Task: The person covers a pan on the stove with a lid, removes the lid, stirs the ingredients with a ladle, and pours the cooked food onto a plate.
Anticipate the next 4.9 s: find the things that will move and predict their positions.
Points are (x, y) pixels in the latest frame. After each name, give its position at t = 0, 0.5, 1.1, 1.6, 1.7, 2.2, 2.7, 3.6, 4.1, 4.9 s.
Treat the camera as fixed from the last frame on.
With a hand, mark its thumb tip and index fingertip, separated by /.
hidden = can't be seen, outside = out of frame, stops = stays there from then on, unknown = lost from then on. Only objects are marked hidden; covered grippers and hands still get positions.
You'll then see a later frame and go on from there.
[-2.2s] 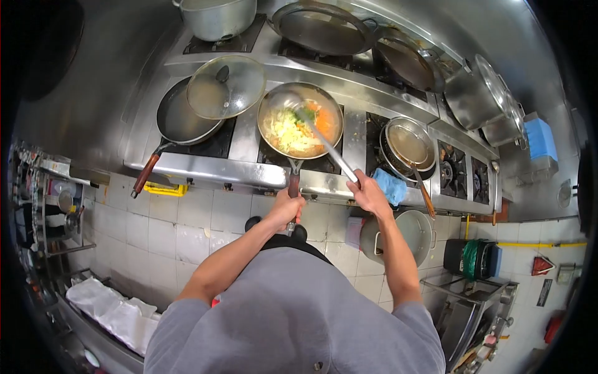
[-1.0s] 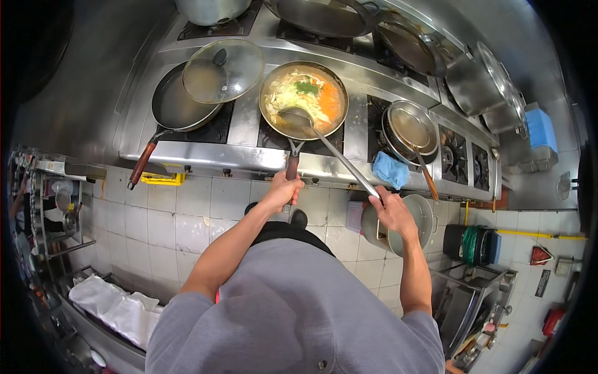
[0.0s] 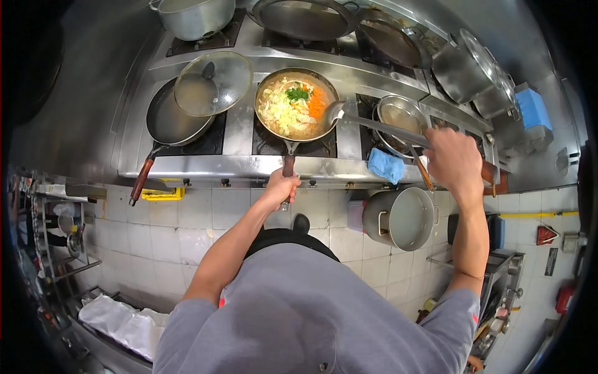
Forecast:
long steel ladle with wooden handle: (392, 131) (376, 131) (341, 138) (322, 133) (329, 131) (342, 134) (342, 146) (352, 137) (351, 143) (351, 143)
glass lid with black knob: (213, 83) (213, 83) (213, 83) (213, 83) (213, 83) (213, 83) (213, 83) (213, 83) (216, 81) (289, 86)
left hand: (299, 179)/(295, 177) (304, 183)/(298, 182) (306, 183)/(300, 181) (302, 181)/(296, 180) (302, 180)/(296, 178) (303, 182)/(297, 183) (301, 176)/(296, 173) (223, 96)/(212, 90) (217, 72)/(206, 67) (292, 72)/(284, 65)
right hand: (428, 150)/(435, 146) (428, 169)/(432, 160) (350, 174)/(353, 172) (362, 163)/(365, 154) (374, 163)/(375, 152) (382, 186)/(386, 177) (336, 194)/(341, 207) (347, 173)/(354, 169) (274, 179)/(275, 171) (288, 182)/(294, 177)

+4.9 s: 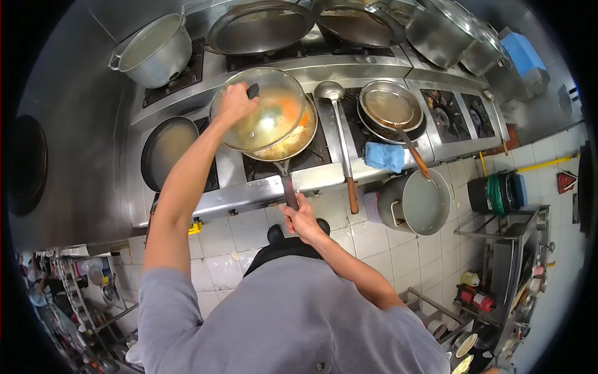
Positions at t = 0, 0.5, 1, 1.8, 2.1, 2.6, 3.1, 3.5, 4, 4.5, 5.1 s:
glass lid with black knob: (258, 109) (276, 119) stops
left hand: (256, 95)/(247, 90) (278, 111)/(268, 106) (280, 116)/(269, 112) (258, 192)/(254, 193) (295, 325)/(295, 327) (280, 331)/(280, 329) (294, 349)/(296, 350) (304, 345)/(302, 345) (294, 279)/(290, 276) (283, 216)/(271, 200) (283, 215)/(275, 199)
right hand: (281, 206)/(287, 198) (283, 203)/(289, 194) (287, 203)/(295, 194) (286, 205)/(292, 200) (289, 204)/(292, 201) (286, 204)/(292, 206) (282, 202)/(289, 203) (313, 263)/(310, 263) (361, 314)/(361, 310) (344, 313)/(343, 311) (344, 313)/(343, 312)

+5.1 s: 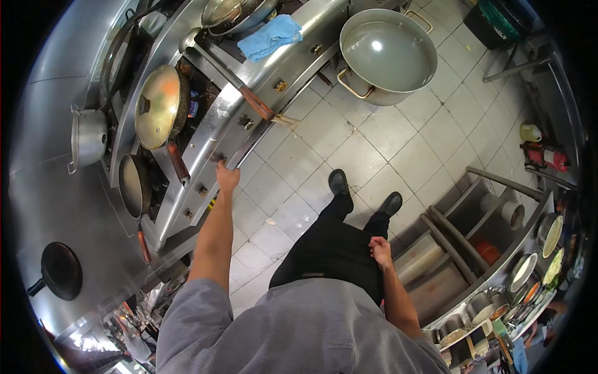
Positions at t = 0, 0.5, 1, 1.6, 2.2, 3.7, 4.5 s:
left hand: (236, 166)/(221, 157) (195, 169)/(206, 161) unknown
right hand: (372, 239)/(371, 237) (390, 249)/(390, 246) unknown

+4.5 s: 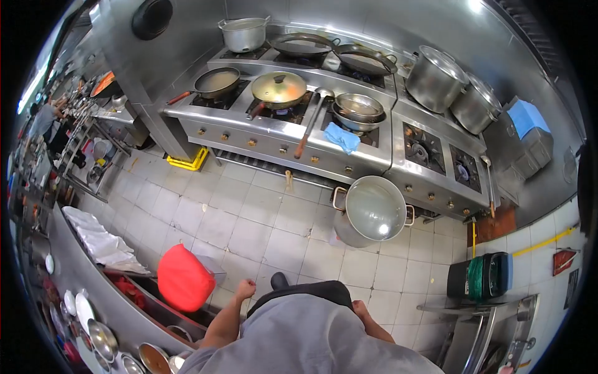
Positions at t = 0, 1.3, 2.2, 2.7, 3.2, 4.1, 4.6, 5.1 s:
large steel mixing bowl with food residue: (102, 340) (102, 340) (102, 340) (102, 340) (102, 342) outside outside outside
left hand: (254, 286)/(255, 286) (231, 300)/(232, 300) (263, 307)/(264, 306) (167, 310)/(168, 309) (109, 340)/(105, 343) outside (113, 357)/(112, 360) (96, 317)/(92, 317)
right hand: (349, 301)/(349, 304) (338, 292)/(338, 294) (342, 255)/(344, 257) (293, 247)/(294, 249) (240, 250)/(241, 252) (205, 240)/(207, 240) (207, 243)/(208, 245) (220, 246)/(222, 247)

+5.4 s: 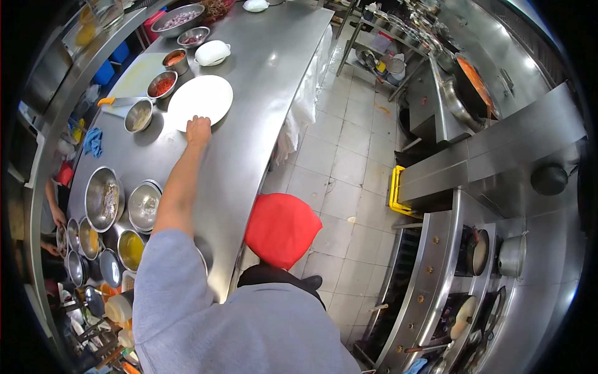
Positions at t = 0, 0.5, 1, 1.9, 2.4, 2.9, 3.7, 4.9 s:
large white plate: (200, 103) (197, 158) (210, 185) (212, 184) stops
left hand: (203, 123)/(204, 124) (200, 192)/(201, 189) (186, 182)/(171, 167) (186, 168)/(177, 161) (180, 157)/(176, 161) (156, 237)/(152, 236) unknown
right hand: (323, 322)/(322, 324) (345, 292)/(343, 293) (337, 289)/(335, 289) (334, 303)/(333, 304) (334, 303)/(332, 303) (340, 310)/(339, 311) (334, 322)/(333, 322) (331, 364)/(329, 365)

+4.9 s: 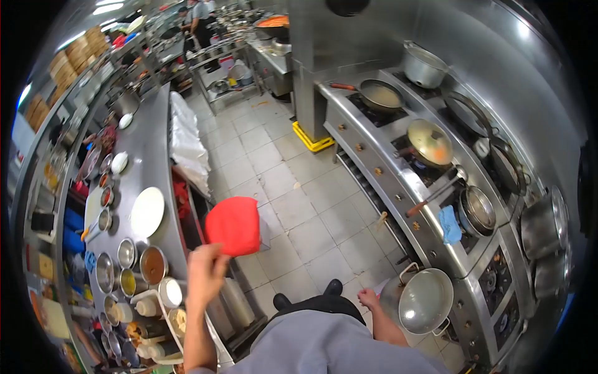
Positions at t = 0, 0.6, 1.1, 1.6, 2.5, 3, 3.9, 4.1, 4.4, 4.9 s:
left hand: (221, 259)/(217, 250) (365, 253)/(365, 244) (260, 247)/(259, 250) (276, 213)/(275, 214) (277, 206)/(276, 207) (276, 208)/(275, 210) (275, 210)/(274, 212) stops
right hand: (358, 292)/(358, 294) (369, 322)/(367, 325) (375, 286)/(374, 288) (358, 263)/(358, 265) (352, 264)/(350, 266) stops

